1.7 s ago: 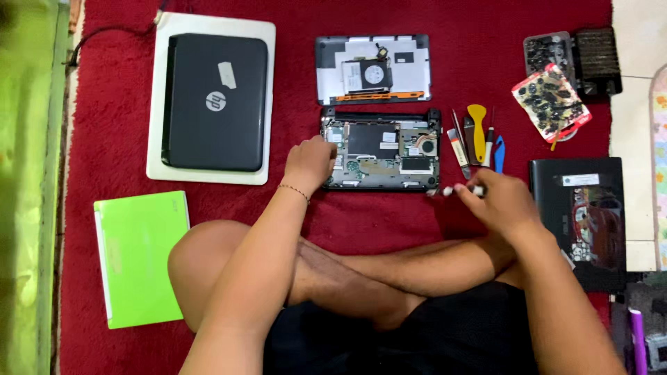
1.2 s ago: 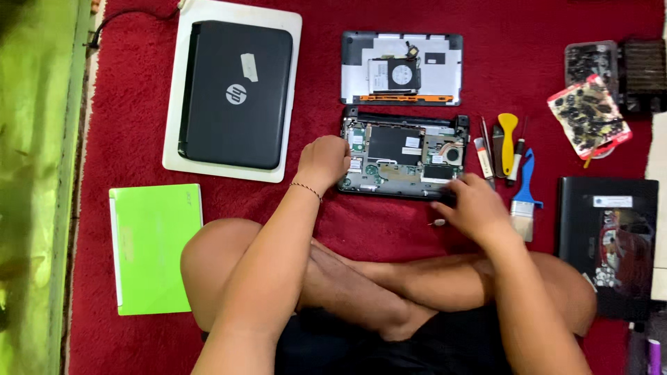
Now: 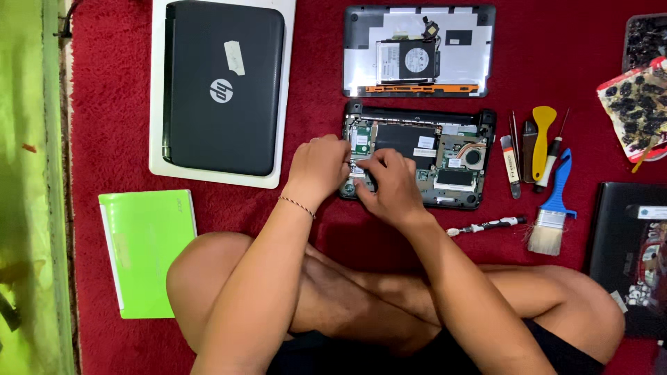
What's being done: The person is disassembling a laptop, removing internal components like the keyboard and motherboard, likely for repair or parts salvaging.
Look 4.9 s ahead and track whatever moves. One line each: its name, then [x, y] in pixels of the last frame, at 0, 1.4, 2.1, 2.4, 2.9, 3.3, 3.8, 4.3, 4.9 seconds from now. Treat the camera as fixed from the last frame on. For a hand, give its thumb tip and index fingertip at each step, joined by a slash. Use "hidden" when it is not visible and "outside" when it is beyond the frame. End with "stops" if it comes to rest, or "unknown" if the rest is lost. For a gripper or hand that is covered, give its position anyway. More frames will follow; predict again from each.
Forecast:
right hand: [357, 184]/[359, 167] [361, 163]/[369, 149] stops

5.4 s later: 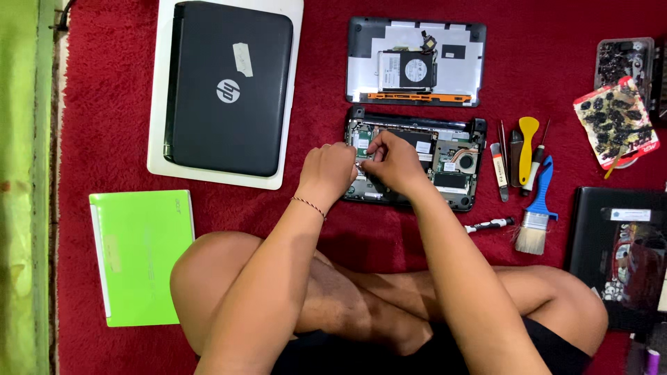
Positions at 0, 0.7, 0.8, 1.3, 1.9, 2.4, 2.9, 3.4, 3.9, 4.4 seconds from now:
right hand: [360, 167]/[369, 156] [359, 168]/[371, 156] [358, 168]/[371, 156] [363, 167]/[373, 156] [358, 167]/[374, 156] [376, 168]/[374, 156] [365, 169]/[372, 157] [363, 167]/[372, 155] [360, 166]/[373, 156] [356, 167]/[372, 155]

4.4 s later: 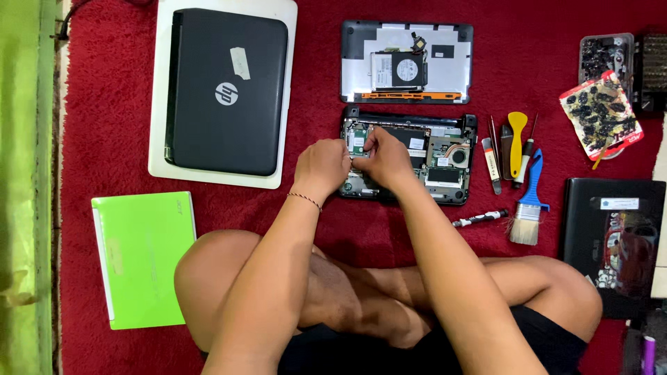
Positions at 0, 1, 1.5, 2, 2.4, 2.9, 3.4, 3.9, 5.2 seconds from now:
right hand: [352, 164]/[368, 152] [356, 161]/[368, 151] [356, 164]/[368, 152] [357, 164]/[369, 152] [360, 165]/[360, 154] [363, 167]/[363, 158] [369, 164]/[365, 149] [366, 163]/[367, 150] [362, 163]/[366, 151]

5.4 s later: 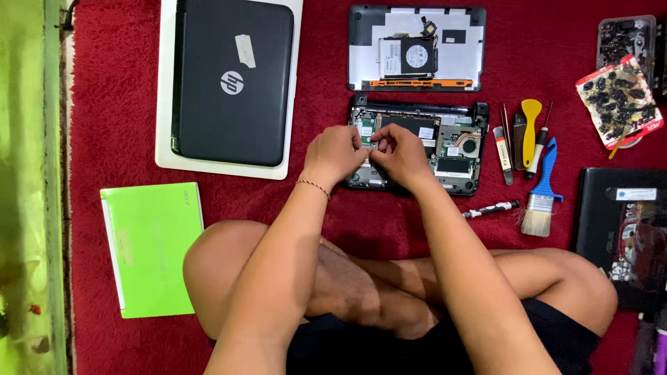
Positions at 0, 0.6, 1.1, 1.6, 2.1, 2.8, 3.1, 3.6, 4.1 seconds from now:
left hand: [359, 150]/[357, 152] [350, 154]/[353, 153] [351, 153]/[355, 156] [358, 152]/[357, 151] [362, 157]/[358, 151] [381, 152]/[373, 103] [381, 151]/[371, 101] [384, 159]/[383, 157] [378, 171]/[381, 164]
right hand: [371, 154]/[375, 142] [368, 156]/[371, 145] [368, 155]/[372, 145] [400, 150]/[402, 140] [436, 194]/[442, 172] [416, 53]/[428, 30] [425, 43]/[432, 39] [400, 176]/[401, 171] [391, 176]/[388, 175]

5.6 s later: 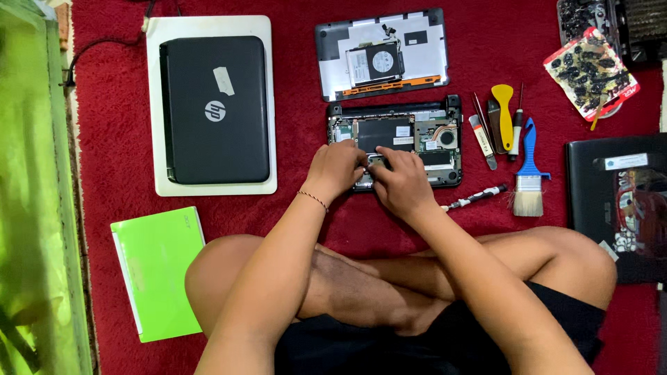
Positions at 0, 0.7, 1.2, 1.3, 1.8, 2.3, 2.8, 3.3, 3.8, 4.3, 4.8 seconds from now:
left hand: [363, 168]/[363, 166] [358, 166]/[364, 168] [363, 176]/[366, 173] [369, 176]/[375, 173] [371, 172]/[374, 172] [371, 173]/[367, 174] [369, 179]/[367, 178] [370, 177]/[367, 177] stops
right hand: [377, 177]/[372, 170] [367, 181]/[371, 171] [374, 182]/[376, 179] [375, 181]/[379, 179] [379, 174]/[384, 173] [379, 176]/[379, 167] [391, 173]/[389, 168] [382, 175]/[383, 162] [393, 164]/[392, 152] [387, 170]/[387, 154] [384, 173]/[385, 153]

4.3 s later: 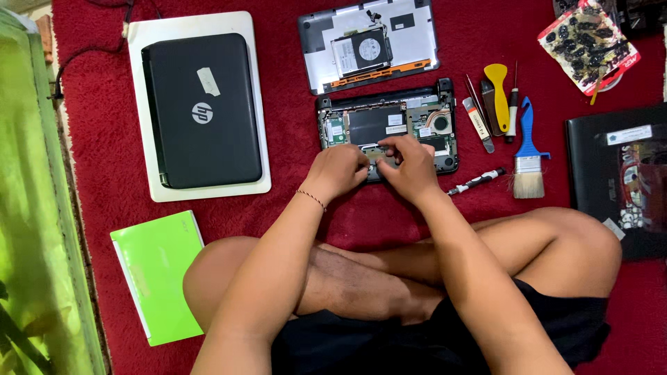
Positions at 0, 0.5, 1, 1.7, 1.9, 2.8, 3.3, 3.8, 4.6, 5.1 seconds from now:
left hand: [366, 170]/[364, 171] [368, 168]/[365, 169] [363, 167]/[364, 169] [363, 165]/[361, 168] [364, 166]/[362, 169] [364, 166]/[360, 171] [366, 165]/[364, 170] [353, 156]/[354, 152] [355, 158]/[347, 154] [358, 160]/[348, 155]
right hand: [381, 162]/[379, 146] [378, 165]/[378, 144] [375, 168]/[378, 141] [379, 166]/[379, 141] [376, 167]/[378, 141] [376, 171]/[377, 141] [374, 170]/[378, 140] [379, 167]/[380, 141] [370, 172]/[372, 160] [367, 177]/[368, 167]

